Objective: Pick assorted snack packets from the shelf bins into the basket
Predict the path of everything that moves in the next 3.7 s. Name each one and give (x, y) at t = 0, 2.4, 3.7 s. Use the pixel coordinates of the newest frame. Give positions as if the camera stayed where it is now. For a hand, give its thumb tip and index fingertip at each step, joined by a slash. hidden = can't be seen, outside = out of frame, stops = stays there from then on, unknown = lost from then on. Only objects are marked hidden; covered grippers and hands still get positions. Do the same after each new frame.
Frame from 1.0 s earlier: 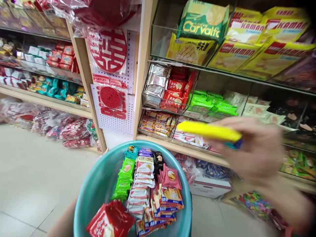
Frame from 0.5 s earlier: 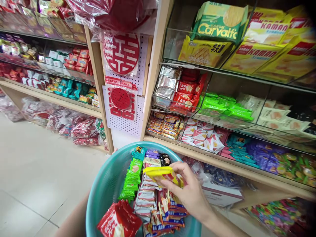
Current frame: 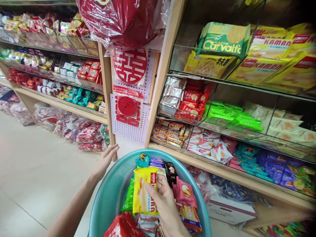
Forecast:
yellow Kaman snack packet: (147, 190) (124, 187) (115, 191)
left hand: (122, 147)/(123, 146) (122, 182)/(125, 175) (124, 160)/(124, 155)
right hand: (148, 185)/(150, 175) (147, 201)/(142, 202) unknown

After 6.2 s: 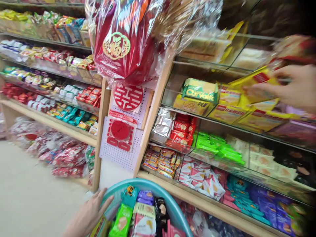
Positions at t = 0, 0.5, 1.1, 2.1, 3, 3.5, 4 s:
yellow Kaman snack packet: (194, 128) (136, 175) outside outside outside outside outside
left hand: (104, 205)/(111, 196) (104, 185)/(111, 192) (92, 183)/(103, 194) (91, 184)/(102, 195) (102, 192)/(105, 197) stops

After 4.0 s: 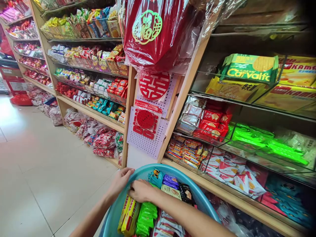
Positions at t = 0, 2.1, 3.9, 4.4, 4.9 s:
yellow Kaman snack packet: (131, 215) hidden hidden hidden (139, 196)
right hand: (130, 193)/(132, 193) outside outside outside outside/(305, 70)

